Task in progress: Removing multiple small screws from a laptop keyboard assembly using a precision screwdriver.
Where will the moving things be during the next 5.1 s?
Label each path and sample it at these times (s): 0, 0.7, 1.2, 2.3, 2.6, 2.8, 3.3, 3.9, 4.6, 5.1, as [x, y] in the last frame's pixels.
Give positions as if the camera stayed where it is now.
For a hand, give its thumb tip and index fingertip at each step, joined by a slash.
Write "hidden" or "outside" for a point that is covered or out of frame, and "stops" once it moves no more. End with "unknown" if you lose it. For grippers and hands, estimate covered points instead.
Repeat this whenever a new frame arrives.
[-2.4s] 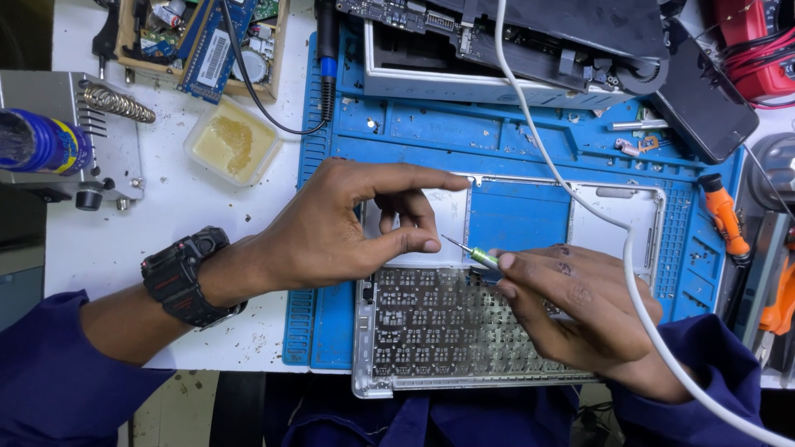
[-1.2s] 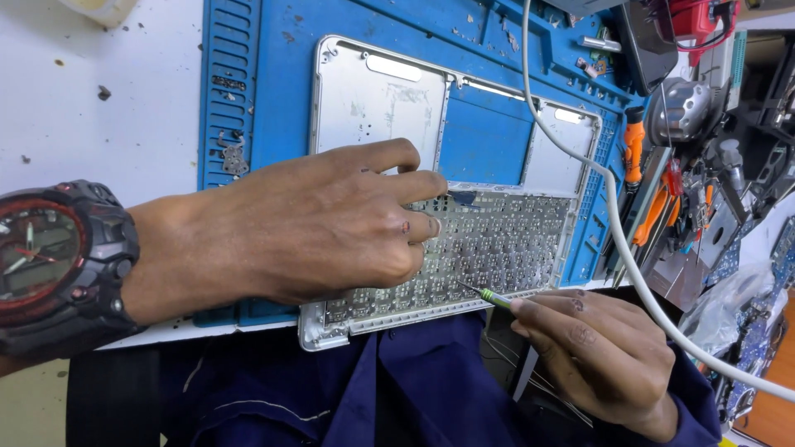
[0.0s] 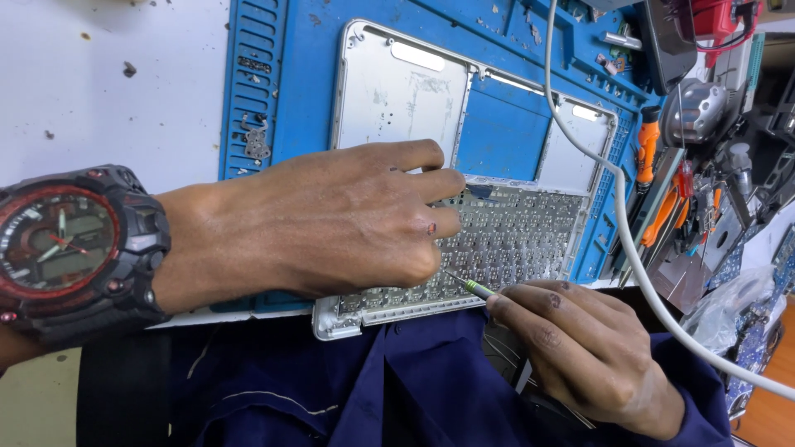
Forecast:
green precision screwdriver: [497, 299] [488, 299] [489, 302] [485, 304] [485, 303] [488, 304] [514, 323] [511, 338] [512, 326] [659, 279]
left hand: [407, 249]/[379, 246] [410, 251]/[392, 247] [412, 249]/[388, 247] [409, 250]/[377, 249] [411, 245]/[364, 246] [408, 247]/[372, 245] [437, 231]/[386, 222] [431, 67]/[416, 39] [414, 67]/[415, 52] outside
right hand: [534, 336]/[494, 302] [490, 329]/[480, 297] [469, 320]/[509, 306] [495, 322]/[486, 303] [468, 316]/[518, 335] [465, 316]/[527, 342] [501, 338]/[538, 340] [513, 357]/[509, 317] [516, 329]/[516, 306] [633, 291]/[660, 290]

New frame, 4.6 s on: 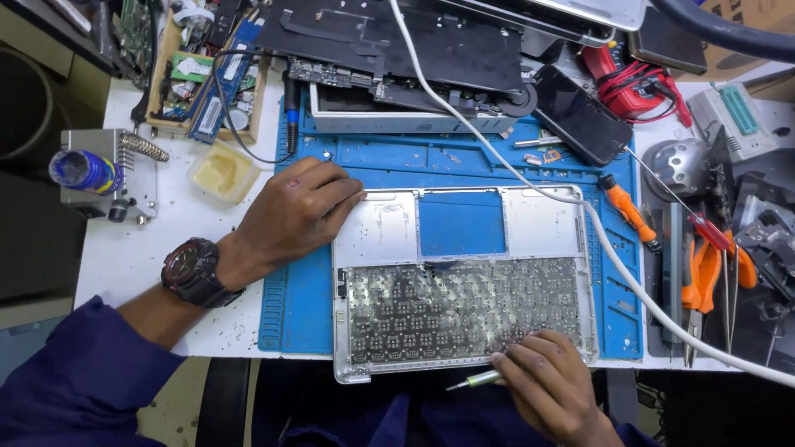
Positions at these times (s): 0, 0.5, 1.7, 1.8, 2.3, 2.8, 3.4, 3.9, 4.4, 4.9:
green precision screwdriver: [491, 376] [470, 285] [418, 235] [421, 235] [490, 306] [507, 353] [503, 332] [484, 334] stops
left hand: [360, 196]/[359, 189] [338, 163]/[342, 153] [334, 172]/[348, 164] [334, 171]/[347, 166] [382, 253]/[388, 232] [420, 301]/[427, 281] [436, 313]/[438, 283] [438, 312]/[436, 297] [437, 311]/[436, 302] [441, 313]/[438, 305]
right hand: [496, 379]/[491, 356] [463, 298]/[465, 291] [417, 247]/[403, 230] [419, 245]/[405, 227] [493, 321]/[476, 298] [508, 366]/[498, 345] [505, 351]/[498, 328] [499, 374]/[485, 338] [510, 382]/[483, 342] [519, 399]/[482, 344]

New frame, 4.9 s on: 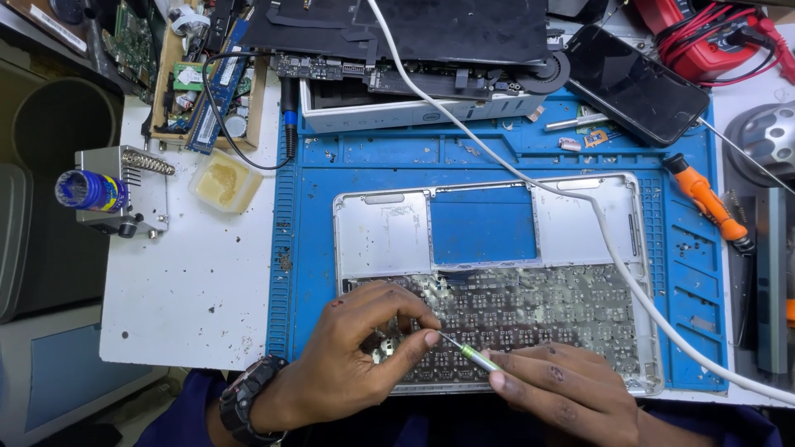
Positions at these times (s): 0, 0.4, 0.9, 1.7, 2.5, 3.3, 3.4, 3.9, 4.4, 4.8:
green precision screwdriver: [493, 368] [510, 364] [517, 358] [514, 355] [510, 361] [516, 383] [493, 388] [429, 370] [374, 350] [370, 348]
silver laptop keyboard assembly: [491, 281] [490, 279] [492, 277] [495, 275] [493, 277] [483, 270] [483, 272] [475, 269] stops
left hand: [439, 336]/[437, 326] [436, 335]/[439, 325] [443, 335]/[447, 323] [447, 338]/[449, 327] [445, 338]/[445, 331] [404, 331]/[417, 309] [394, 318]/[408, 313] [407, 310]/[396, 333] [410, 302]/[406, 324] [412, 303]/[409, 324]
right hand: outside/[491, 375] [519, 382]/[514, 366] [532, 377]/[520, 362] [530, 375]/[517, 359] [514, 387]/[509, 345] [509, 390]/[516, 373] [490, 397]/[494, 381] [436, 391]/[428, 374] [380, 369]/[382, 352] [376, 368]/[378, 350]

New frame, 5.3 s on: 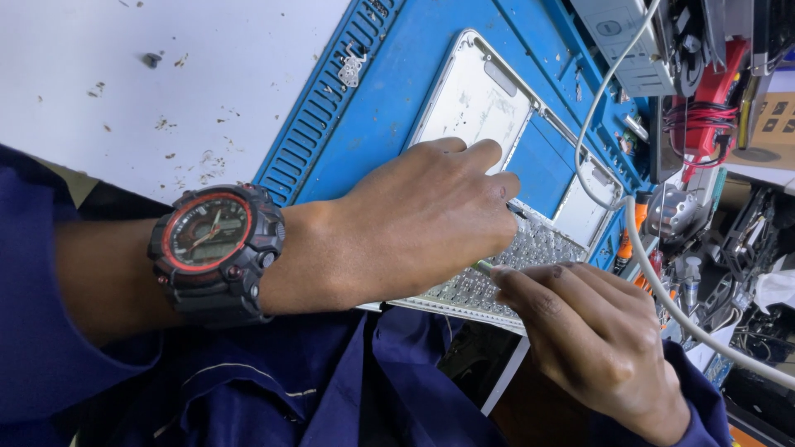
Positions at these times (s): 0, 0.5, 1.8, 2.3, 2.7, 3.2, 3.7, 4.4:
green precision screwdriver: [503, 277] [505, 282] [502, 273] [506, 272] [504, 270] [506, 271] [597, 329] [621, 293]
silver laptop keyboard assembly: [519, 212] [520, 212] [517, 210] [517, 210] [514, 209] [514, 210] [511, 214] [503, 214]
left hand: [482, 225]/[465, 248] [477, 220]/[460, 247] [482, 209]/[477, 222] [484, 210]/[479, 222] [481, 207]/[476, 221] [465, 203]/[475, 222] [471, 234]/[457, 239] [525, 115]/[570, 124]
right hand: [515, 291]/[500, 280] [490, 294]/[533, 300] [513, 288]/[520, 281] [493, 282]/[546, 313] [502, 278]/[513, 285] [487, 273]/[521, 298] [586, 331]/[595, 334] [607, 297]/[624, 295]

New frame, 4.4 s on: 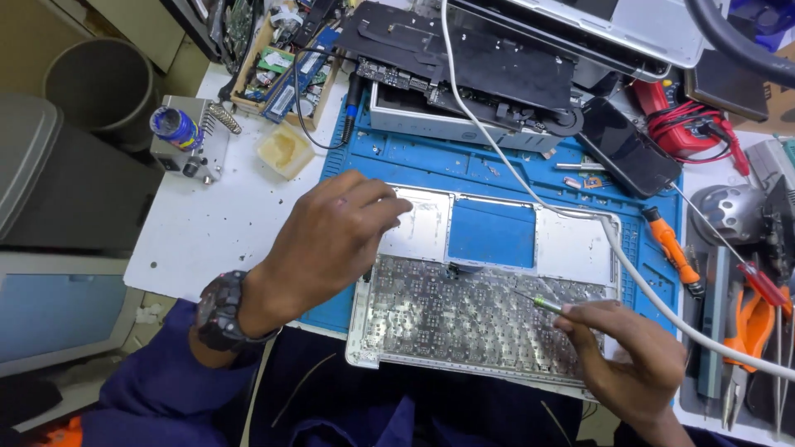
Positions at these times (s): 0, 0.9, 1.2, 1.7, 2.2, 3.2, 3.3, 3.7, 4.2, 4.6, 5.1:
green precision screwdriver: [568, 313] [566, 306] [577, 311] [549, 326] [539, 321] [536, 322] [536, 323] [541, 332] [543, 330] [546, 330] [515, 351]
left hand: [375, 216]/[405, 209] [382, 223]/[395, 221] [438, 254]/[438, 250] [479, 283]/[479, 288] [485, 286]/[483, 288] [485, 287]/[482, 291] [484, 288]/[483, 290] [483, 297]/[482, 297] [484, 302]/[484, 299] [479, 303]/[480, 294] [418, 361]/[436, 333]
right hand: [559, 321]/[567, 313] [561, 315]/[566, 307] [572, 319]/[580, 306] [548, 343]/[553, 319] [550, 341]/[537, 317] [531, 334]/[535, 312] [531, 334]/[535, 311] [543, 343]/[530, 326] [534, 342]/[537, 319] [538, 334]/[543, 320] [508, 361]/[505, 353]

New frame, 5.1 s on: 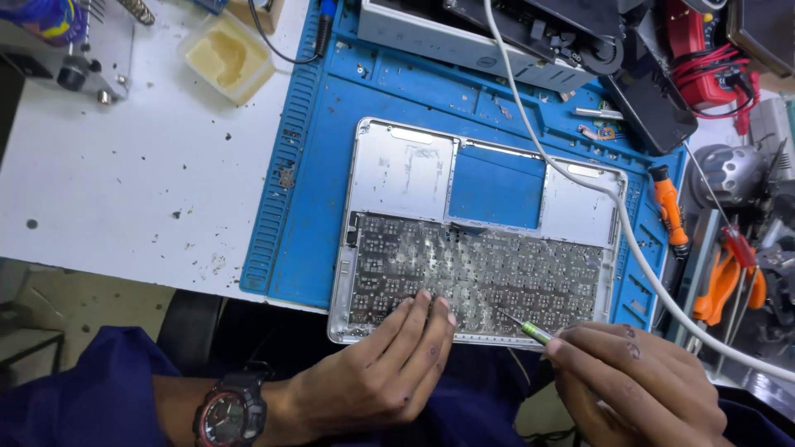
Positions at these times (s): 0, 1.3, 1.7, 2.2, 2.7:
green precision screwdriver: [556, 345] [444, 288] [448, 290] stops
left hand: [437, 354]/[453, 316] [402, 338]/[425, 293] stops
right hand: [547, 355]/[545, 348] [458, 322]/[441, 289] [433, 309]/[458, 290] [441, 319]/[465, 289] [454, 311]/[452, 283]

